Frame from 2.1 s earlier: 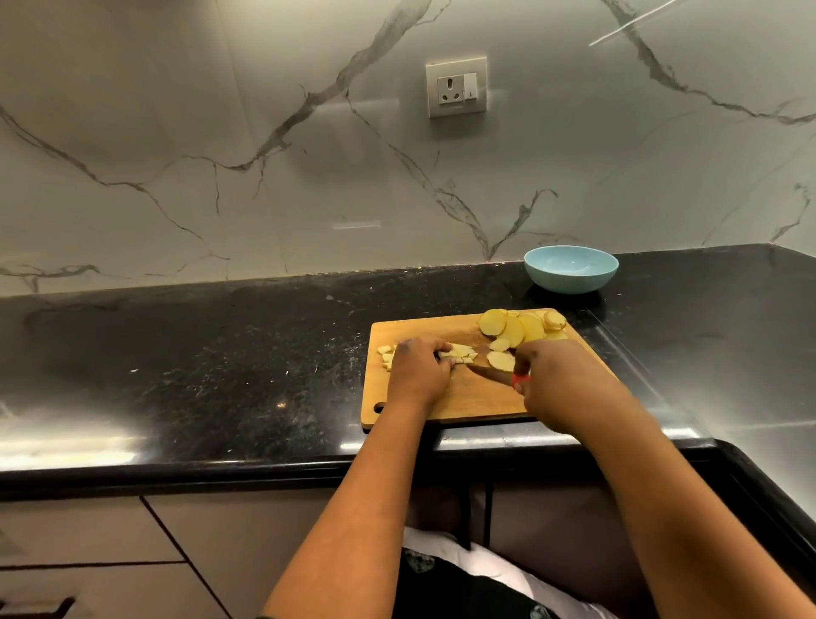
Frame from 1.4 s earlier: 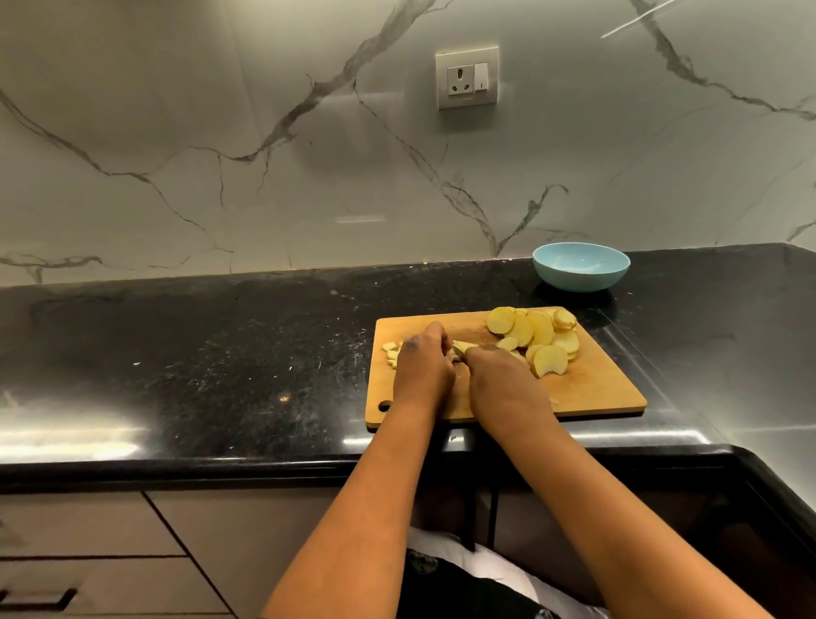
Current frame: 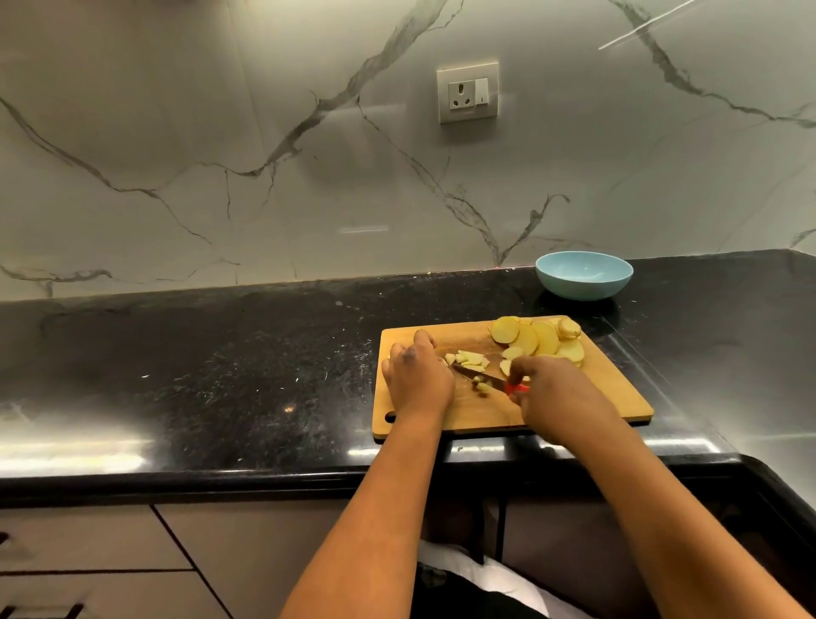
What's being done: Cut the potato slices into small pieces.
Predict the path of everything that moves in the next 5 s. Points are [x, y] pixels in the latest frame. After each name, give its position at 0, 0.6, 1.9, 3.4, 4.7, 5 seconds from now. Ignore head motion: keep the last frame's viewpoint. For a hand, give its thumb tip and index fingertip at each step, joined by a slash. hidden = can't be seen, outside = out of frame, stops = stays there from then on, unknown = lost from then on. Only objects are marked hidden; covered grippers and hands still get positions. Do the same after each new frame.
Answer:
red-handled knife: [498, 384] [495, 370] [552, 321] [527, 351] [524, 386] [504, 369]
oval potato slice: [506, 366] [506, 366] [506, 366] [476, 364] stops
left hand: [434, 353]/[435, 343] [452, 347]/[457, 338] [483, 349]/[478, 333] [486, 363]/[473, 359] [479, 360]/[472, 358] [464, 367]/[471, 362]
right hand: [513, 392]/[501, 378] [502, 372]/[505, 369] [558, 336]/[559, 334] [536, 371]/[532, 358] [544, 391]/[535, 382] [514, 370]/[512, 361]

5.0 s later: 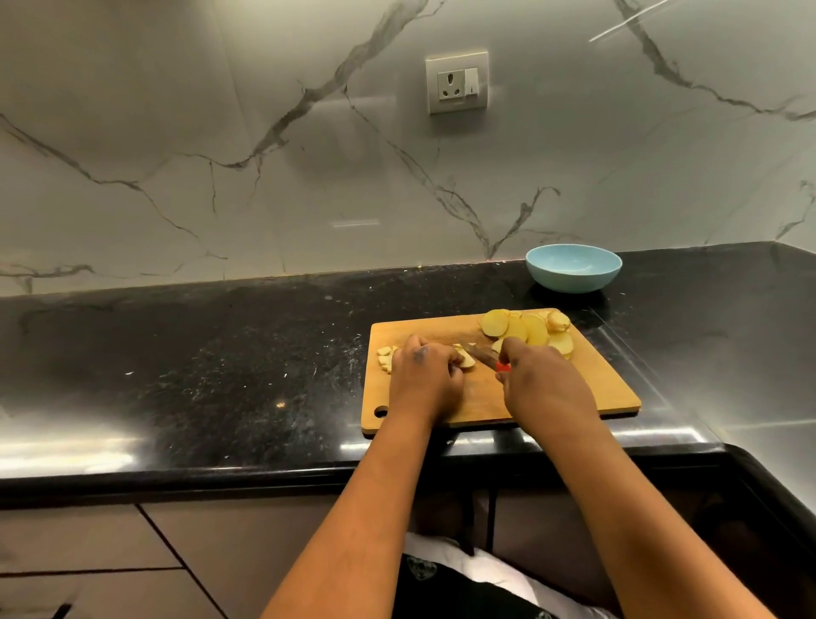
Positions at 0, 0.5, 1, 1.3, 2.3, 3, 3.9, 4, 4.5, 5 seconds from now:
red-handled knife: [493, 362] [485, 367] [478, 360] [507, 372] [498, 362] [503, 385] [509, 354] [512, 354] [506, 362] [512, 375]
left hand: [454, 361]/[461, 356] [453, 361]/[463, 357] [451, 363]/[464, 362] [452, 365]/[463, 358] [439, 358]/[453, 352] [449, 363]/[454, 365] [463, 352]/[471, 343] [466, 354]/[466, 342] stops
right hand: [503, 363]/[501, 354] [504, 366]/[492, 364] [494, 368]/[481, 363] [524, 385]/[511, 364] [511, 365]/[506, 359] [518, 392]/[501, 380] [515, 362]/[515, 359] [519, 362]/[520, 359] [517, 361]/[509, 360] [533, 376]/[516, 364]

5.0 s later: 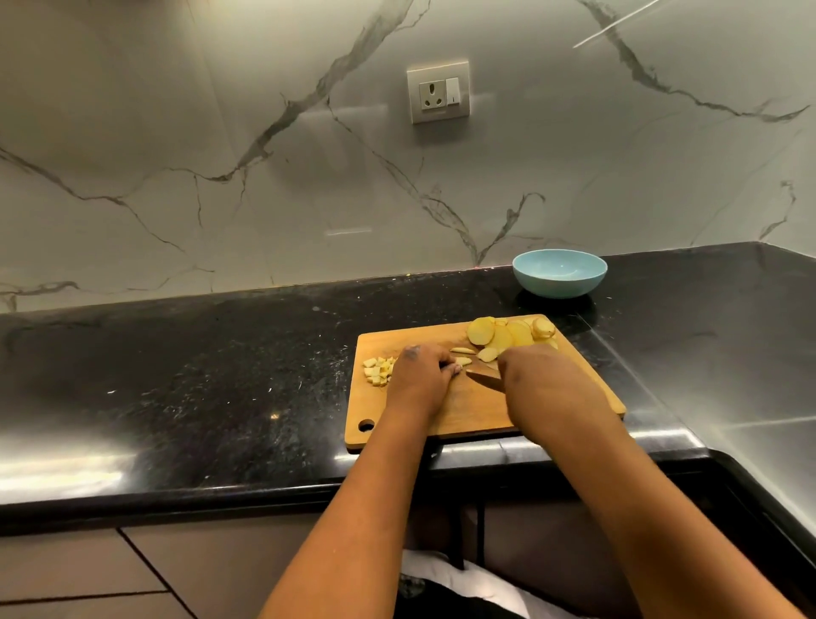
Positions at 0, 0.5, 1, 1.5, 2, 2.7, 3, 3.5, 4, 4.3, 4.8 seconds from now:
red-handled knife: [496, 384] [472, 375] [469, 376] [480, 371] [489, 392] [514, 342] [502, 374] [479, 395] [480, 398] [516, 380] [506, 342]
oval potato slice: [460, 361] [458, 361] [458, 361] [451, 365] [451, 365] [463, 361] [457, 367] [452, 367] [448, 368] [450, 370] [431, 370]
left hand: [458, 361]/[453, 357] [443, 364]/[445, 346] [445, 363]/[442, 360] [434, 365]/[427, 335] [435, 365]/[435, 346] [463, 346]/[465, 339] [451, 375]/[448, 370] [448, 380]/[443, 374] [441, 380]/[419, 355] [417, 371]/[425, 366] [473, 354]/[464, 347]
right hand: [517, 386]/[500, 373] [485, 380]/[473, 378] [481, 377]/[469, 372] [498, 377]/[483, 364] [504, 400]/[490, 381] [521, 351]/[521, 343] [508, 376]/[509, 368] [495, 395]/[481, 392] [498, 400]/[481, 390] [522, 385]/[521, 374] [513, 353]/[515, 352]

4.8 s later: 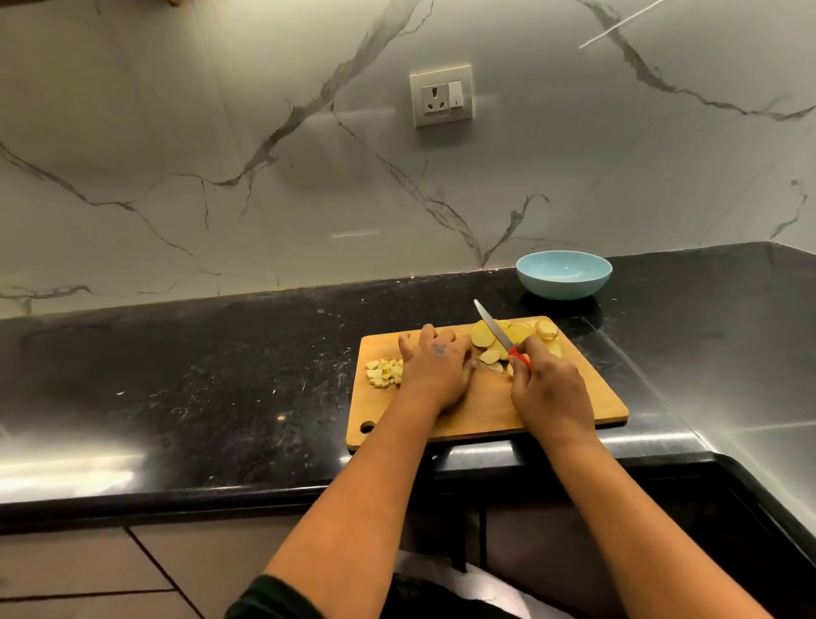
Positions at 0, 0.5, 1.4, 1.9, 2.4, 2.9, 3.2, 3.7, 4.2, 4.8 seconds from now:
red-handled knife: [507, 345] [515, 341] [527, 336] [514, 343] [485, 386] [482, 370] [505, 363] [500, 382] [473, 375] [471, 378]
oval potato slice: [433, 372] [416, 372] hidden hidden hidden hidden hidden hidden hidden hidden
round potato slice: [482, 333] [482, 333] [483, 327] [459, 375] [457, 379] stops
left hand: [475, 356]/[466, 349] [401, 334]/[403, 333] [494, 335]/[483, 310] [471, 378]/[458, 356] [447, 383]/[455, 377] [444, 377]/[454, 373] [444, 377]/[450, 371] [441, 375]/[448, 374] [435, 375]/[443, 377] [436, 376]/[443, 379]
right hand: [515, 356]/[517, 355] [520, 356]/[523, 351] [530, 346]/[532, 346] [520, 355]/[522, 353] [499, 388]/[492, 379] [510, 382]/[495, 357] [525, 376]/[511, 351] [522, 389]/[508, 366] [492, 390]/[475, 374] [488, 391]/[472, 377]

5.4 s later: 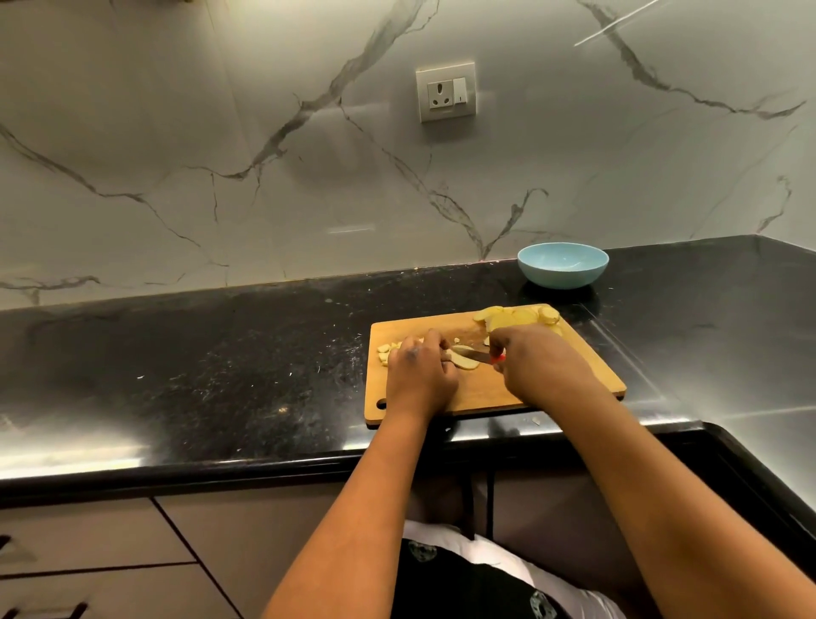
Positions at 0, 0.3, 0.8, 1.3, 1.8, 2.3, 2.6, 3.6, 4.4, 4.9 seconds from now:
red-handled knife: [488, 359] [482, 367] [527, 366] [511, 332] [514, 333] [514, 345] [517, 362] [505, 359] [520, 378] [487, 361]
round potato slice: [463, 357] [464, 358] [465, 358] [465, 355] [477, 351] [481, 357] [483, 357] [481, 355] stops
left hand: [443, 358]/[447, 347] [444, 358]/[447, 348] [461, 356]/[450, 349] [468, 354]/[448, 341] [486, 345]/[472, 331] [487, 351]/[473, 329] [482, 355]/[470, 345] [478, 358]/[476, 353] [471, 357]/[468, 353] [458, 365]/[468, 368]
right hand: [502, 367]/[488, 351] [501, 372]/[484, 364] [542, 373]/[527, 356] [516, 350]/[518, 344] [516, 348]/[519, 338] [521, 350]/[520, 344] [537, 370]/[527, 360] [528, 360]/[513, 343] [549, 377]/[528, 366] [505, 365]/[492, 359]

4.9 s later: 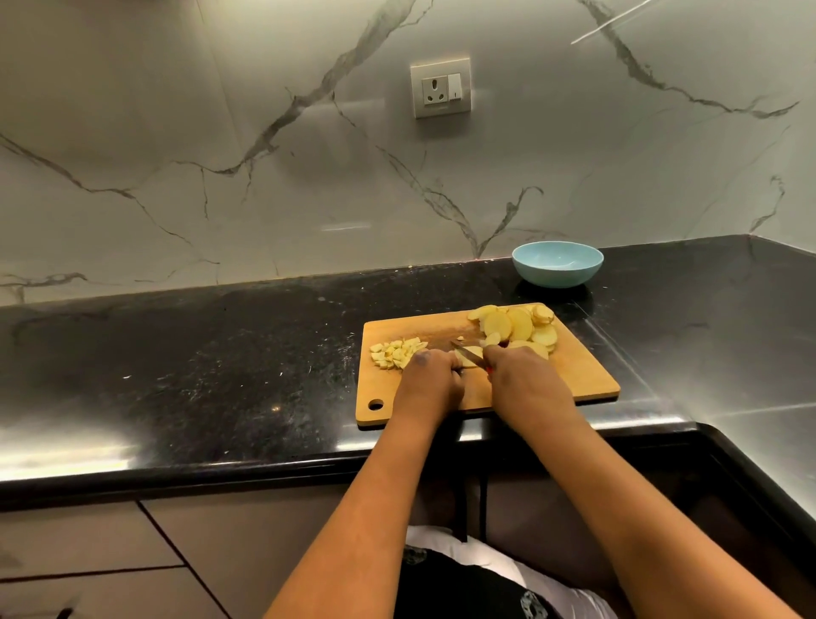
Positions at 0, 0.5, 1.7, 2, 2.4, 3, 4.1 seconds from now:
red-handled knife: [481, 361] [491, 362] [498, 333] [499, 336] [502, 334] [521, 323] [532, 322]
round potato slice: [468, 357] [468, 359] [481, 356] [456, 358] [424, 360] hidden hidden
round potato slice: [496, 324] [496, 324] [496, 324] [496, 324] [496, 324] [496, 324] [486, 308]
left hand: [451, 365]/[461, 368] [449, 364]/[456, 369] [496, 354]/[479, 337] [468, 344]/[456, 333] [424, 315]/[421, 320] [443, 327]/[444, 325] [477, 302]/[481, 287]
right hand: [499, 365]/[485, 359] [511, 367]/[496, 357] [506, 351]/[504, 345] [505, 351]/[502, 344] [509, 348]/[508, 343] [528, 335]/[529, 333] [539, 335]/[538, 329]

